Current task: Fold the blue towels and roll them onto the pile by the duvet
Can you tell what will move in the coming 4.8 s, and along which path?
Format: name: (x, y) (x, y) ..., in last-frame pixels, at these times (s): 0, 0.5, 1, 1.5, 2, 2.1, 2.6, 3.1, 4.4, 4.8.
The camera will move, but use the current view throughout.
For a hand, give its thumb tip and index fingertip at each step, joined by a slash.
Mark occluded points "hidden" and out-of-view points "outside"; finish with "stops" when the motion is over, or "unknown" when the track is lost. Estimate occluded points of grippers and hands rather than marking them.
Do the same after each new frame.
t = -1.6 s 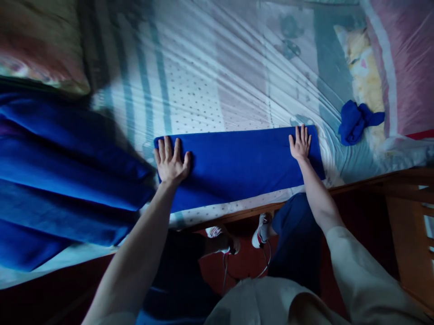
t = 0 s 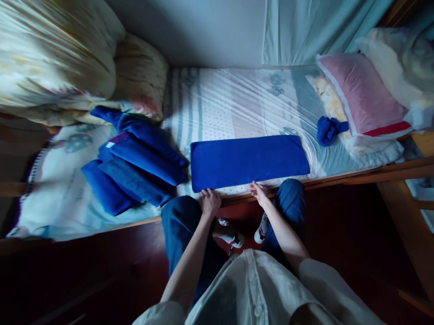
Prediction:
blue towel with white tag: (249, 162) (249, 162) (252, 160) (253, 159) (252, 167) (244, 167) (245, 166) (237, 162) (226, 129) (236, 160)
left hand: (215, 193)/(208, 189) (241, 166)/(243, 161) (250, 145)/(250, 144) (247, 142)/(248, 142) (239, 141)/(247, 144) (234, 137)/(243, 139) (194, 121)/(200, 115) (123, 113)/(135, 103) (165, 130)/(168, 124) (203, 183)/(208, 181)
right hand: (251, 180)/(251, 184) (250, 179)/(252, 182) (250, 179)/(251, 183) (251, 180)/(251, 183) (250, 182)/(254, 186) (249, 185)/(253, 189) (293, 170)/(293, 169) (314, 137)/(314, 125) (271, 127)/(271, 122) (264, 174)/(264, 173)

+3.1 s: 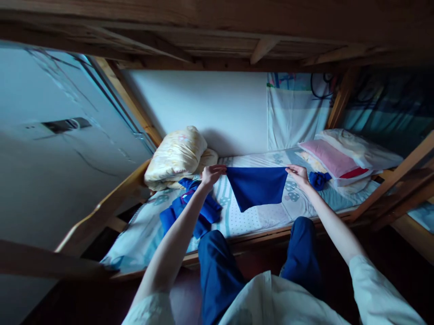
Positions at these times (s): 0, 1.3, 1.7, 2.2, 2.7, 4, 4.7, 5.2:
blue towel with white tag: (256, 186) (250, 178) (253, 201) (254, 210) (255, 212) stops
left hand: (227, 167)/(226, 167) (224, 179)/(225, 178) (232, 218)/(234, 217) unknown
right hand: (284, 168)/(285, 166) (271, 173)/(271, 172) (273, 209)/(272, 209) (276, 222)/(274, 221) (275, 226)/(274, 224) (272, 220)/(270, 219) (267, 201)/(266, 200) (267, 195)/(267, 194)

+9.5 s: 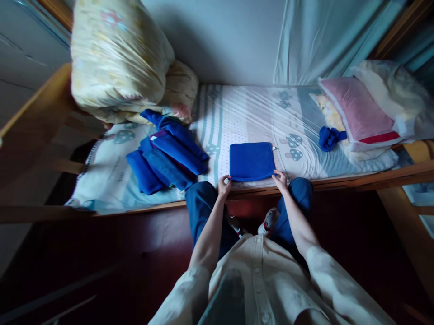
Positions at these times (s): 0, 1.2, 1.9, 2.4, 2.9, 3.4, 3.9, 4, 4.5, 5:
blue towel with white tag: (252, 162) (252, 163) (252, 169) (252, 167) (252, 169) stops
left hand: (231, 179)/(231, 177) (237, 185)/(240, 177) (232, 190)/(239, 186) (232, 178)/(231, 176) (231, 180)/(230, 179) (236, 188)/(239, 178) (232, 185)/(237, 178) (231, 187)/(238, 179) (230, 188)/(235, 181) (229, 180)/(229, 179)
right hand: (272, 174)/(272, 172) (268, 181)/(264, 174) (277, 182)/(271, 181) (273, 173)/(272, 172) (273, 175)/(273, 174) (268, 183)/(265, 175) (273, 178)/(266, 175) (272, 179)/(266, 175) (274, 180)/(269, 177) (271, 173)/(272, 174)

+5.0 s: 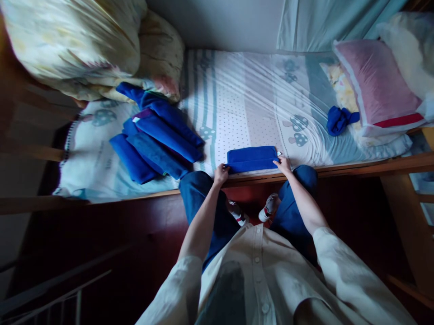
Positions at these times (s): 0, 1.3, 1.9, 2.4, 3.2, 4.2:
blue towel with white tag: (252, 159) (253, 161) (252, 161) (251, 161) (233, 135) (170, 143)
left hand: (228, 167)/(228, 166) (230, 176)/(237, 167) (229, 166)/(228, 161) (231, 163)/(227, 160) (228, 139)/(226, 131) (191, 160)/(186, 157)
right hand: (273, 160)/(274, 161) (276, 166)/(269, 163) (273, 160)/(274, 159) (271, 157)/(273, 160) (226, 147)/(228, 133) (156, 155)/(165, 142)

